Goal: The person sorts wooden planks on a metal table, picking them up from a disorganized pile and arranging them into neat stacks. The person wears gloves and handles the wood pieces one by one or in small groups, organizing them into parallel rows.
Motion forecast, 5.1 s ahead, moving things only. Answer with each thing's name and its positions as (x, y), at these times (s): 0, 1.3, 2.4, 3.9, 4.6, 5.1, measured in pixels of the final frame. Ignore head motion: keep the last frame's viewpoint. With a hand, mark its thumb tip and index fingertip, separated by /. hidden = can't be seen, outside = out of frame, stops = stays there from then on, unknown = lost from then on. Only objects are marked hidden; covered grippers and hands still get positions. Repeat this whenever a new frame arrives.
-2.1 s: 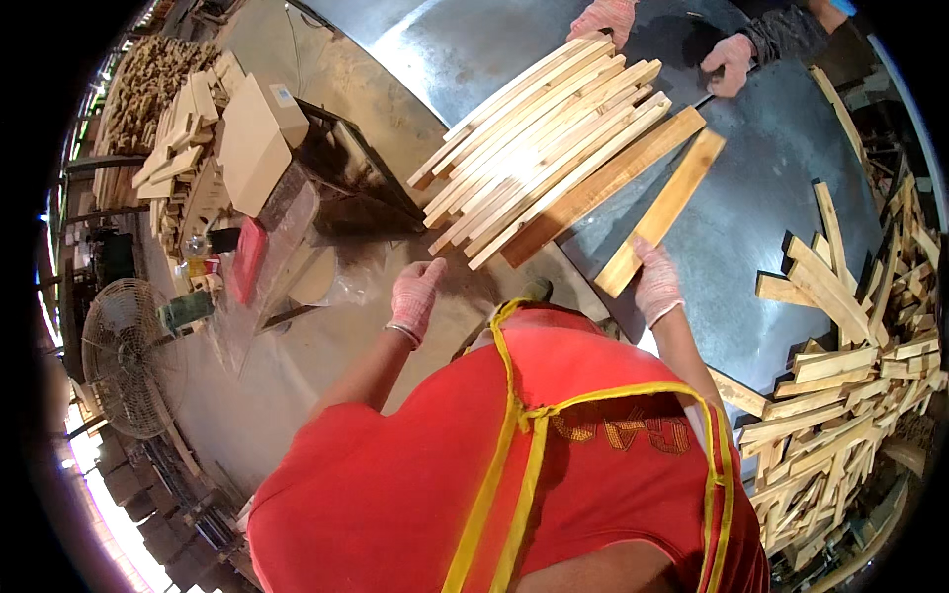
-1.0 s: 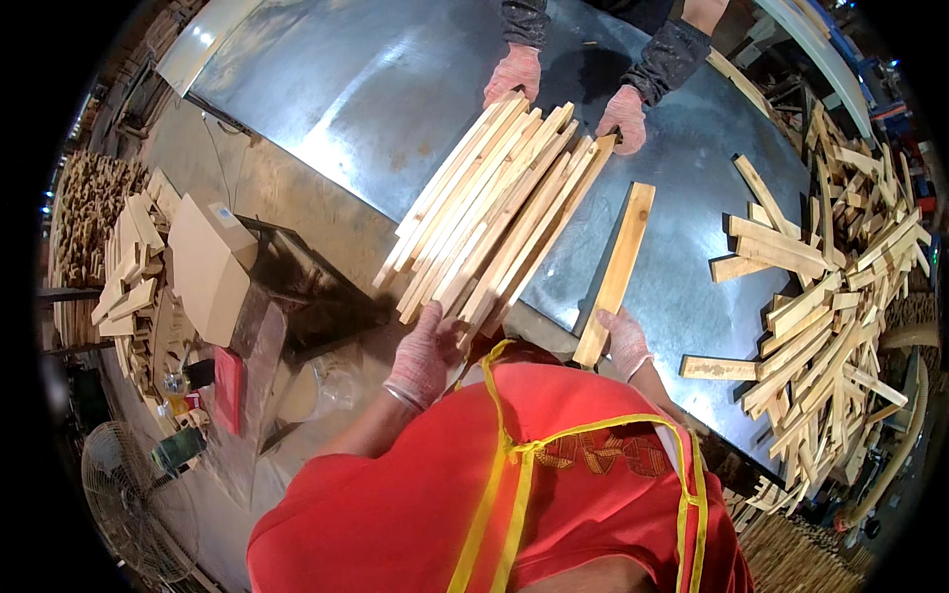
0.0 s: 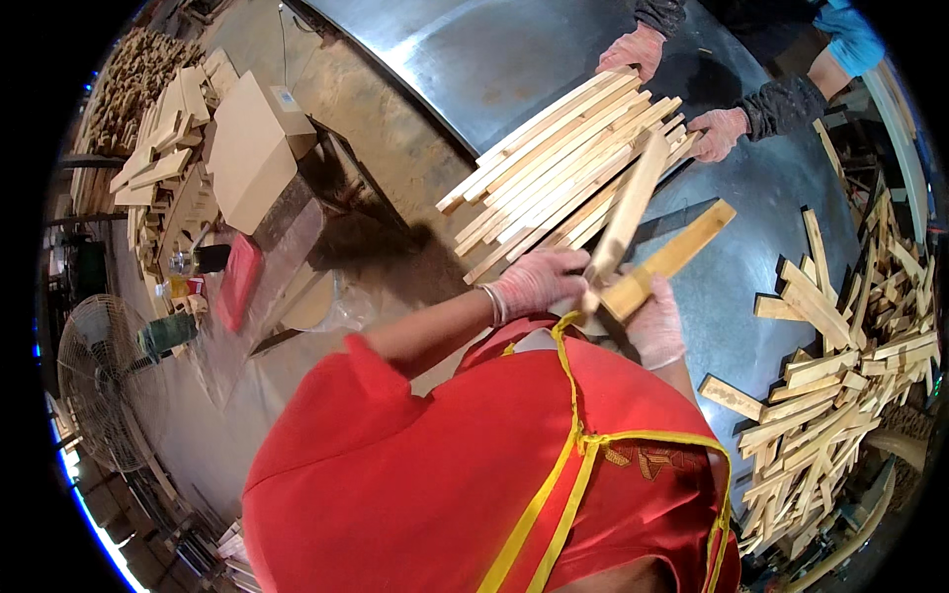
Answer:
wide golden plank: (670, 255) (658, 227) (692, 261) (780, 303) (809, 422) hidden
pale wooden plank: (627, 215) (614, 235) (614, 235) hidden hidden hidden
narrow pale plank: hidden (636, 183) (691, 270) (776, 313) (805, 429) hidden
left hand: (585, 289)/(590, 265) (530, 181)/(518, 180) (628, 322)/(612, 295) (720, 356)/(722, 324) (692, 359)/(690, 347) (723, 405)/(723, 397)
right hand: (647, 275)/(626, 265) (624, 280)/(625, 259) (655, 301)/(660, 289) (729, 379)/(744, 350) (761, 442)/(764, 438) (905, 444)/(906, 443)

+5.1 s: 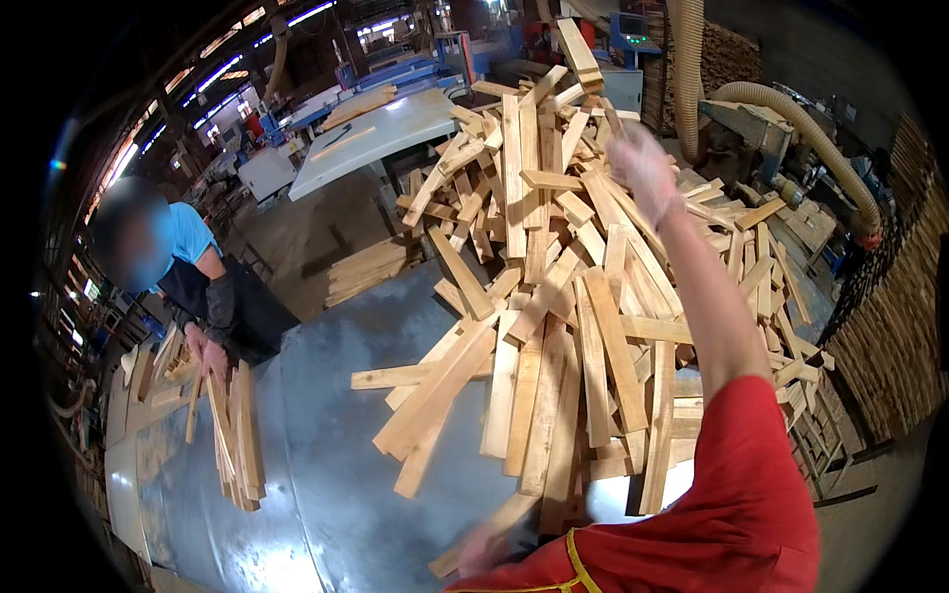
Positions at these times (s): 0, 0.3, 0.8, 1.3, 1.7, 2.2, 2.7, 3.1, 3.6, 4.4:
tan wooden plank: (658, 423) (658, 423) (652, 443) (525, 492) (479, 388) (439, 395) (361, 476) (331, 500) (334, 507) (306, 529)
long golden plank: (615, 348) (615, 348) (615, 348) (615, 348) (615, 348) (555, 401) (418, 501) (404, 523) (368, 488) (330, 513)
left hand: (504, 542)/(501, 536) (506, 536)/(499, 520) (485, 577)/(476, 553) (493, 538)/(470, 506) (447, 455)/(435, 439) (469, 461)/(435, 440) (402, 531)/(394, 517) (376, 539)/(344, 520) (372, 547)/(361, 529) (338, 576)/(333, 557)
right hand: (606, 158)/(616, 145) (661, 390)/(682, 369) (634, 449)/(647, 429) (525, 507)/(522, 502) (611, 347)/(634, 328) (547, 415)/(556, 401) (413, 521)/(419, 496) (458, 519)/(458, 505) (365, 517)/(379, 486) (344, 566)/(348, 543)

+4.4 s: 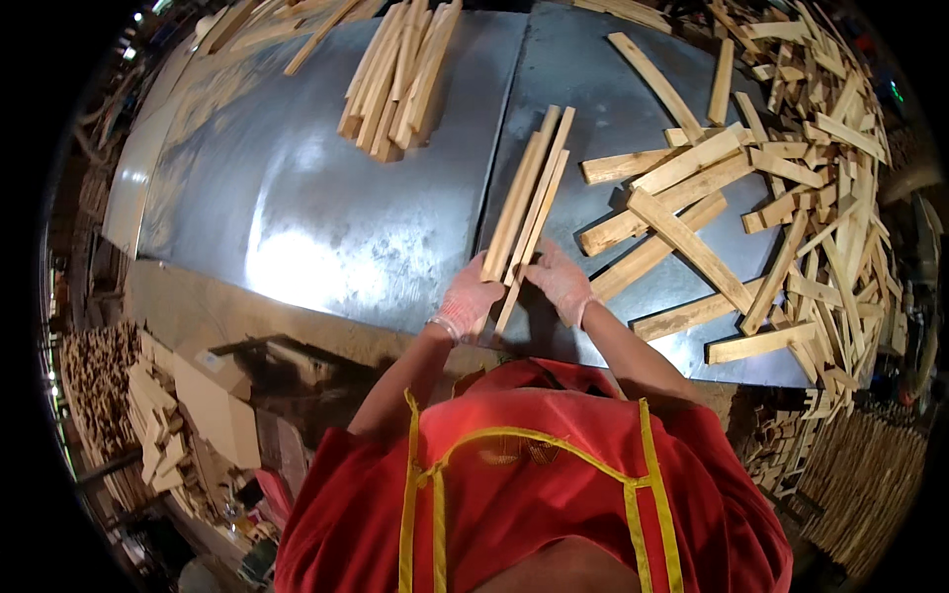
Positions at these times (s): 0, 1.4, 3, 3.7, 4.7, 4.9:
tan wooden plank: (512, 205) (539, 209) (417, 245) (422, 187) (468, 204) (487, 202)
knotty pale plank: (690, 249) (672, 240) (560, 252) (447, 239) hidden hidden
honey-colored plank: (667, 202) (667, 202) (667, 202) (667, 202) (655, 196) (566, 239)
left hand: (498, 287)/(492, 258) (520, 280)/(493, 252) (393, 317)/(382, 306) (423, 280)/(387, 255) (448, 287)/(421, 252) (472, 277)/(437, 248)
right hand: (518, 275)/(527, 247) (675, 246)/(691, 216) (566, 215)/(571, 200) (441, 252)/(458, 219) (675, 177)/(679, 173) (581, 209)/(582, 203)

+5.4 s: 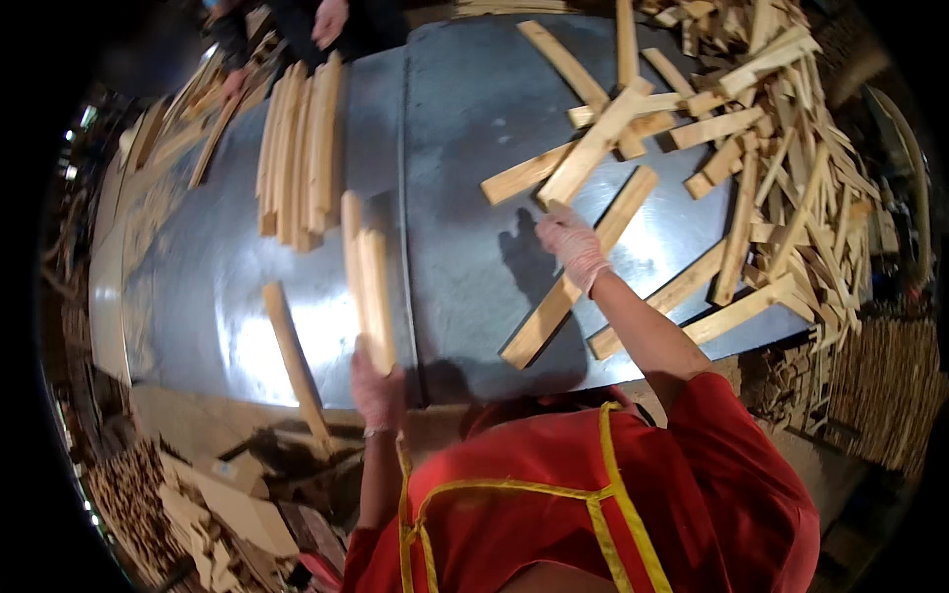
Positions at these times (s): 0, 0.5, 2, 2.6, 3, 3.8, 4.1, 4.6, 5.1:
tan wooden plank: (368, 289) (373, 280) (368, 286) (365, 325) (365, 325) hidden hidden hidden hidden
long tan plank: (571, 282) (571, 282) (571, 282) (599, 233) (499, 264) (397, 331) (391, 325) hidden hidden
light yellow plank: (737, 311) (737, 311) (737, 311) (717, 311) (544, 284) (414, 330) (410, 330) (366, 340) (472, 288)
wide cream plank: (593, 144) (610, 137) (393, 285) hidden hidden hidden hidden hidden hidden
left hand: (395, 365)/(363, 335) (568, 216)/(549, 170) (424, 361)/(383, 332) (547, 317)/(532, 277) (502, 357)/(486, 338) (421, 417)/(441, 416) (414, 411)/(432, 414) (406, 443)/(388, 433) (393, 438)/(391, 428)
right hand: (538, 226)/(538, 212) (621, 158)/(632, 137) (497, 298)/(502, 275) (738, 290)/(732, 287) (547, 280)/(548, 259) (433, 328)/(429, 296) (440, 324)/(440, 295) (382, 349)/(384, 319) (481, 338)/(477, 314)

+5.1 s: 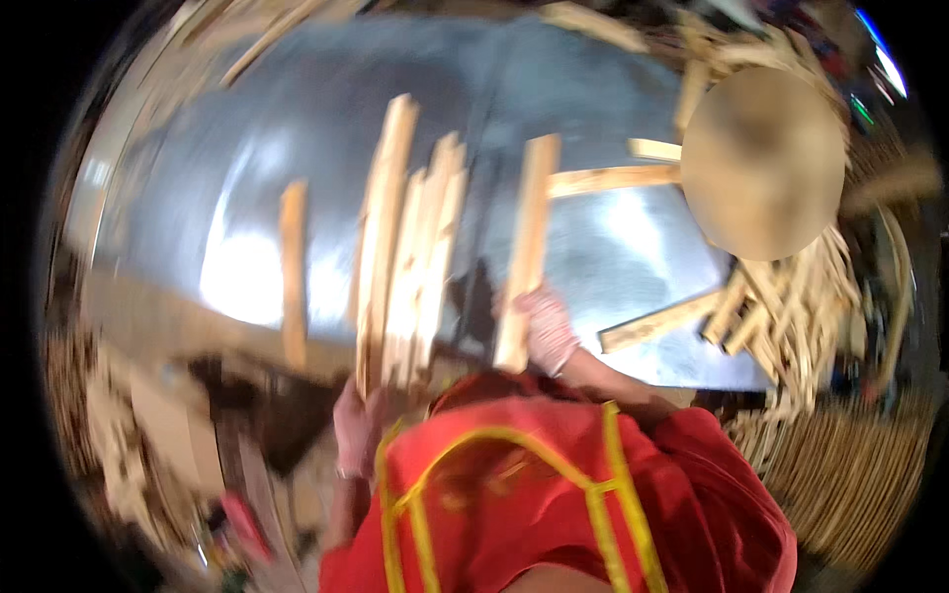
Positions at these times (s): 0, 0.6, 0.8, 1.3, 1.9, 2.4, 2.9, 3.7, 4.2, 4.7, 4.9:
light yellow plank: (528, 245) (609, 235) (625, 225) (793, 170) hidden hidden hidden hidden hidden hidden hidden
brownish wooden plank: hidden (722, 239) (722, 239) (722, 239) (722, 239) (722, 239) (722, 239) (706, 239) (598, 254) stops
left hand: (384, 388)/(382, 378) (573, 355)/(569, 330) (559, 329)/(560, 319) (651, 326)/(653, 305) (618, 342)/(618, 326) (679, 308)/(675, 285) (708, 331)/(704, 303) (731, 301)/(722, 293) (612, 292)/(589, 273) (577, 363)/(546, 336) (572, 346)/(543, 321)
right hand: (513, 300)/(510, 278) (576, 308)/(591, 279) (600, 296)/(594, 279) (739, 233)/(735, 202) unknown

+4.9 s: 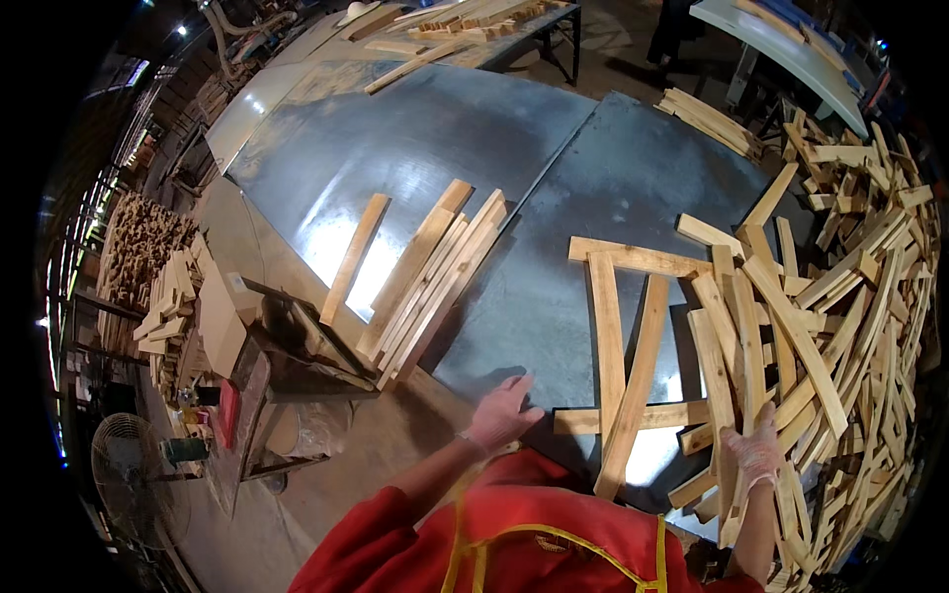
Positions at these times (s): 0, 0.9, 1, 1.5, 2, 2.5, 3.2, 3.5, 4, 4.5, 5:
brownish wooden plank: (607, 341) (607, 341) (607, 341) (607, 341) (631, 334) (484, 335) (484, 320) hidden hidden hidden hidden
orange-brown plank: (635, 382) (635, 382) (635, 382) (607, 361) (463, 282) hidden hidden hidden hidden hidden hidden
light wooden plank: hidden (728, 353) (728, 353) (728, 353) (728, 353) (728, 353) (728, 353) (728, 353) (728, 353) (670, 303) (521, 304)
left hand: (540, 410)/(528, 377) (452, 357)/(450, 315) (447, 359)/(450, 319) (431, 356)/(436, 317) (407, 361)/(405, 332) (398, 396)/(401, 395) (392, 352)/(409, 344) (428, 395)/(432, 347) (485, 432)/(493, 390) (417, 380)/(421, 350) (398, 414)/(400, 412)
right hand: (727, 437)/(772, 404) (473, 347)/(497, 330) (510, 344)/(538, 326) (616, 397)/(661, 375) (630, 392)/(665, 363) (471, 328)/(519, 310) (455, 335)/(494, 317) (464, 340)/(481, 326) (777, 339)/(809, 311) (681, 371)/(697, 339) (515, 337)/(527, 301)

